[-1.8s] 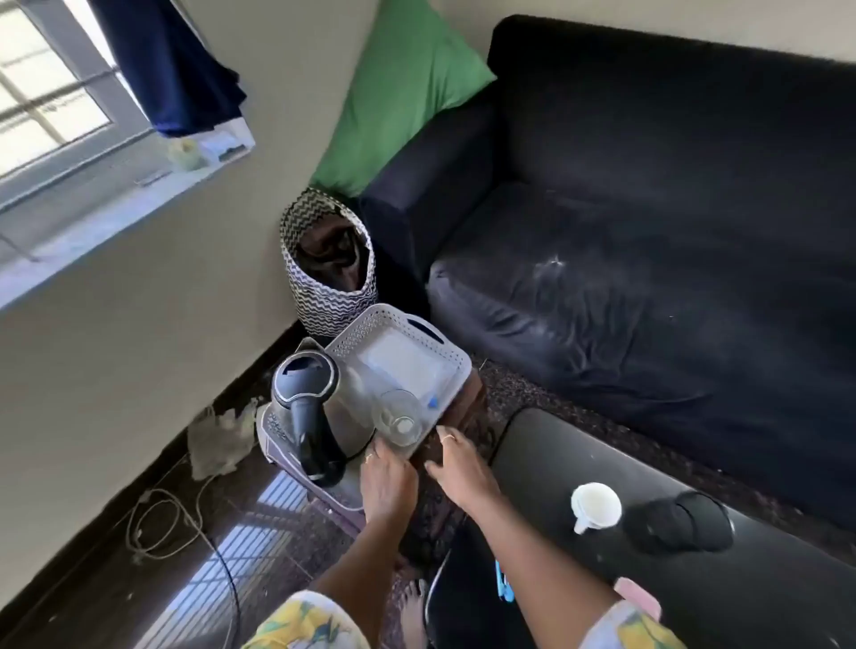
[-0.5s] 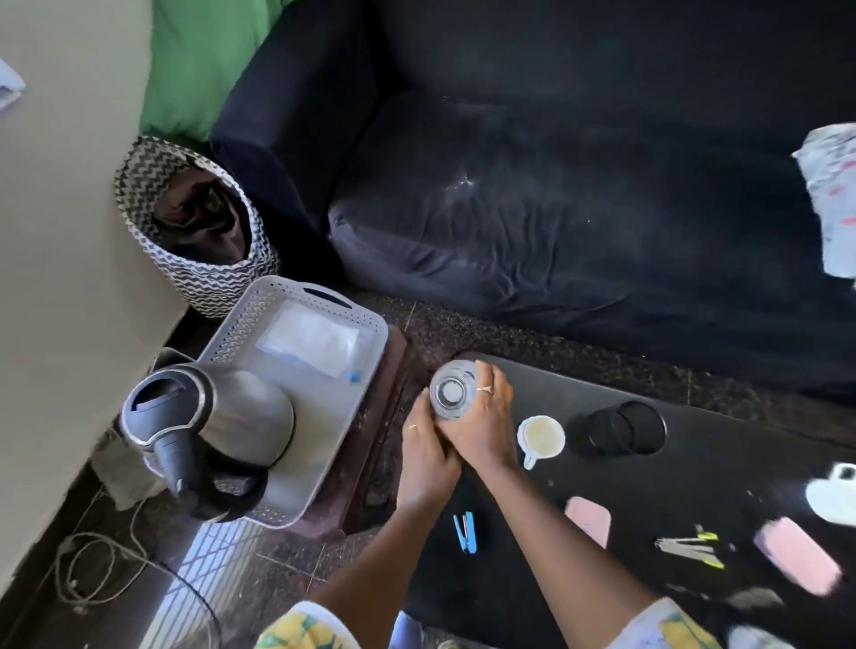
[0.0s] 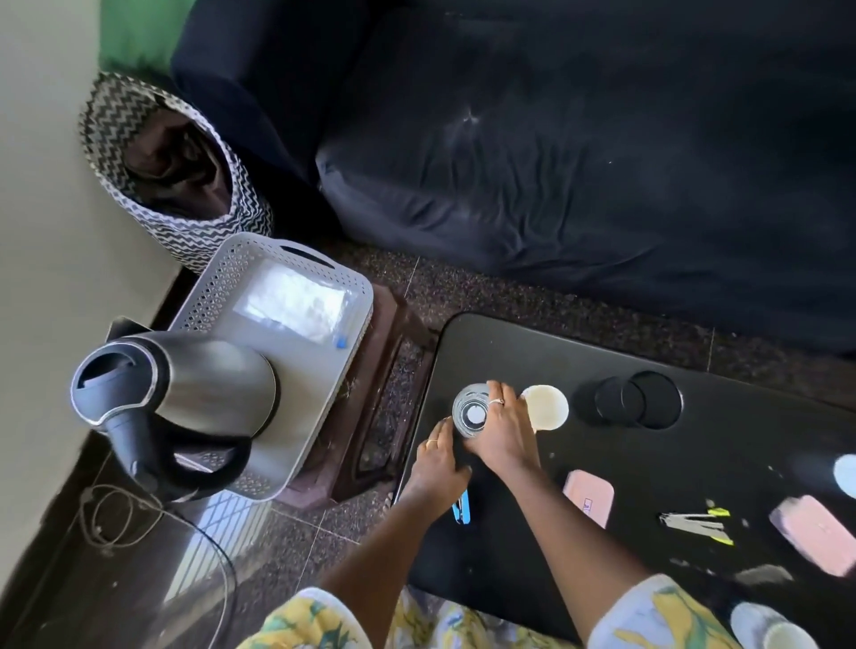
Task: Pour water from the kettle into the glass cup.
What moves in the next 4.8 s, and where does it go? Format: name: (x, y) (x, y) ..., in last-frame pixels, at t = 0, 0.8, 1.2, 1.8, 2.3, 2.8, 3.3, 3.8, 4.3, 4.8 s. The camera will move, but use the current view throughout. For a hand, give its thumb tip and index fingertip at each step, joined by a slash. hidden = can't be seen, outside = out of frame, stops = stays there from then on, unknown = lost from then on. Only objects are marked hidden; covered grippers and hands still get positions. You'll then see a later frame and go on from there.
steel electric kettle: (174, 401) (174, 401) (174, 401) (176, 381) (181, 355) (454, 387) (601, 501) (586, 497) stops
left hand: (466, 465)/(444, 415) (355, 497)/(341, 452) (247, 525)/(226, 496) (243, 499)/(222, 475) (255, 502)/(226, 478) (406, 464)/(391, 423) (468, 459)/(458, 433) (462, 439)/(447, 404) (466, 443)/(449, 403) (470, 446)/(448, 406)
right hand: (459, 436)/(488, 384) (341, 461)/(348, 415) (169, 510)/(200, 467) (185, 454)/(196, 441) (214, 403)/(223, 390) (523, 420)/(539, 407) (668, 515)/(666, 496) (632, 516)/(619, 494) (622, 512)/(621, 489) (621, 512)/(620, 490)

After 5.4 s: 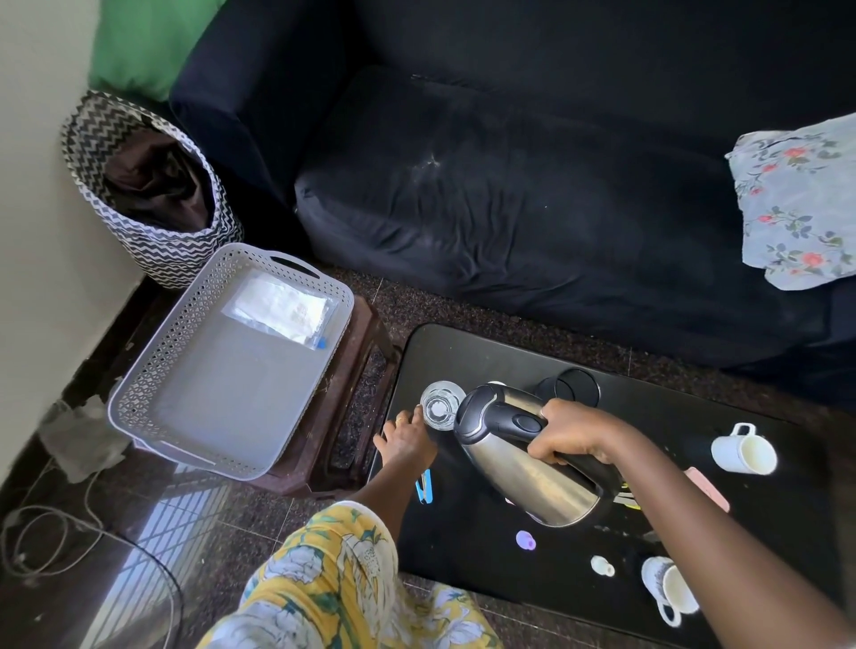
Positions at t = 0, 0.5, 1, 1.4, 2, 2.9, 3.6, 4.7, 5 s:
left hand: (431, 439)/(416, 401) (430, 440)/(416, 403) (427, 423)/(416, 394) (435, 425)/(416, 383) (444, 429)/(419, 382) (443, 431)/(419, 385) (439, 431)/(425, 393) stops
right hand: (552, 461)/(550, 444) (549, 465)/(545, 449) (548, 465)/(543, 450) (544, 459)/(543, 444) (545, 455)/(545, 438) (543, 453)/(542, 443) (529, 454)/(537, 454) stops

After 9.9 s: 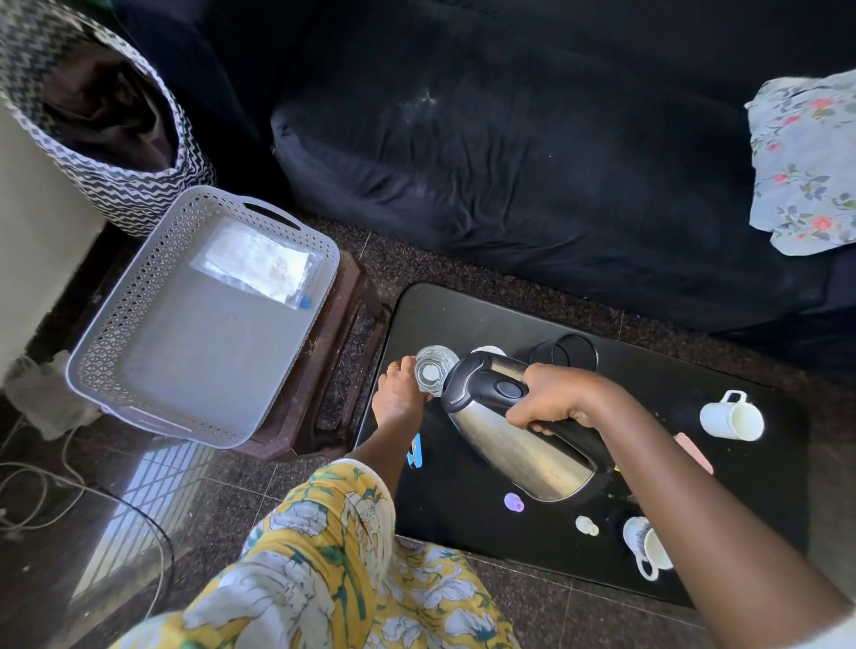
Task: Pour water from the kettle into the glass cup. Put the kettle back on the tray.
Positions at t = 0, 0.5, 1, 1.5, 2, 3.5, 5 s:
steel electric kettle: (519, 427) (518, 429) (517, 432) (516, 433) (515, 430) (254, 308) (189, 325)
left hand: (427, 395)/(412, 366) (427, 392)/(410, 360) (423, 401)/(407, 357) (423, 416)/(405, 373) (430, 410)/(408, 373) (165, 415)/(117, 399) (154, 413)/(136, 413)
right hand: (521, 421)/(528, 421) (521, 424)/(529, 425) (521, 428)/(525, 426) (517, 432)/(521, 425) (541, 454)/(544, 441) (252, 372)/(252, 357) (126, 429)/(146, 412)

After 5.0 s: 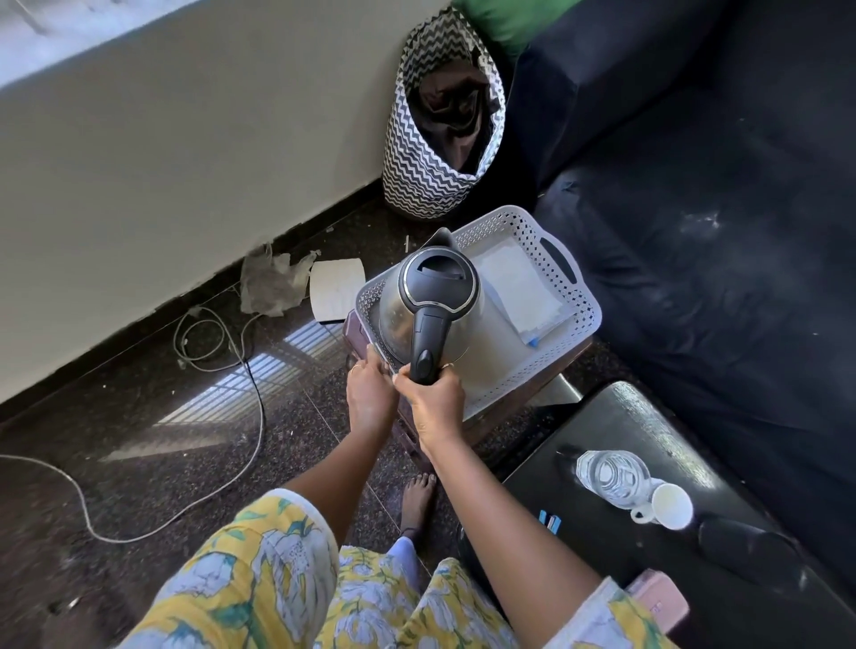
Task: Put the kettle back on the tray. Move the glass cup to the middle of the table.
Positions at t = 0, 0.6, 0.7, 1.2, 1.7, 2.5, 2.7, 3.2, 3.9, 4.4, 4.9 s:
clear glass cup: (613, 476) (613, 476) (613, 476) (610, 474) (601, 468) (682, 563) (756, 630) outside (791, 583) stops
steel electric kettle: (431, 305) (405, 315) stops
left hand: (396, 366)/(379, 356) (386, 386)/(387, 381) (393, 407)/(395, 397) (519, 465)/(522, 461) (568, 470)/(568, 453) (666, 559)/(685, 543) (732, 607)/(745, 586) outside/(800, 619) (786, 629)/(776, 595) (774, 622)/(766, 590) (770, 616)/(760, 583)
right hand: (394, 373)/(412, 369) (418, 407)/(436, 388) (456, 424)/(468, 406) (610, 498)/(643, 469) (588, 496)/(627, 442) (670, 592)/(728, 555) outside/(815, 632) outside (782, 606)/(832, 573) (771, 599)/(817, 567) (775, 605)/(827, 570)

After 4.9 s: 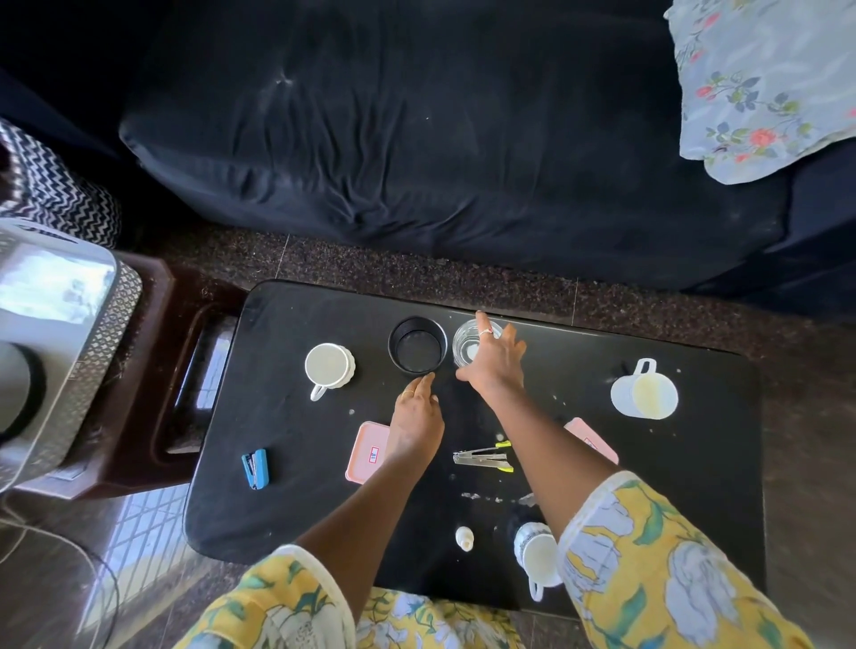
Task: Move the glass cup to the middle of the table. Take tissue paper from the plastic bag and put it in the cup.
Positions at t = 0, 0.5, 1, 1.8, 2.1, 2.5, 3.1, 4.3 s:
clear zip bag with tissue paper: (51, 284) (51, 284) (51, 284) (41, 281) (35, 280) outside (157, 313) (197, 391)
left hand: (428, 393)/(425, 370) (413, 397)/(411, 373) (222, 390)/(227, 366) (62, 323)/(57, 322) (65, 305)/(77, 312) (15, 293)/(15, 290) (138, 337)/(149, 340) (167, 399)/(157, 396)
right hand: (460, 374)/(482, 313) (456, 401)/(473, 372) (254, 367)/(266, 352) (76, 298)/(88, 292) (71, 307)/(80, 296) (29, 325)/(27, 283) (168, 356)/(181, 345) (226, 389)/(221, 378)

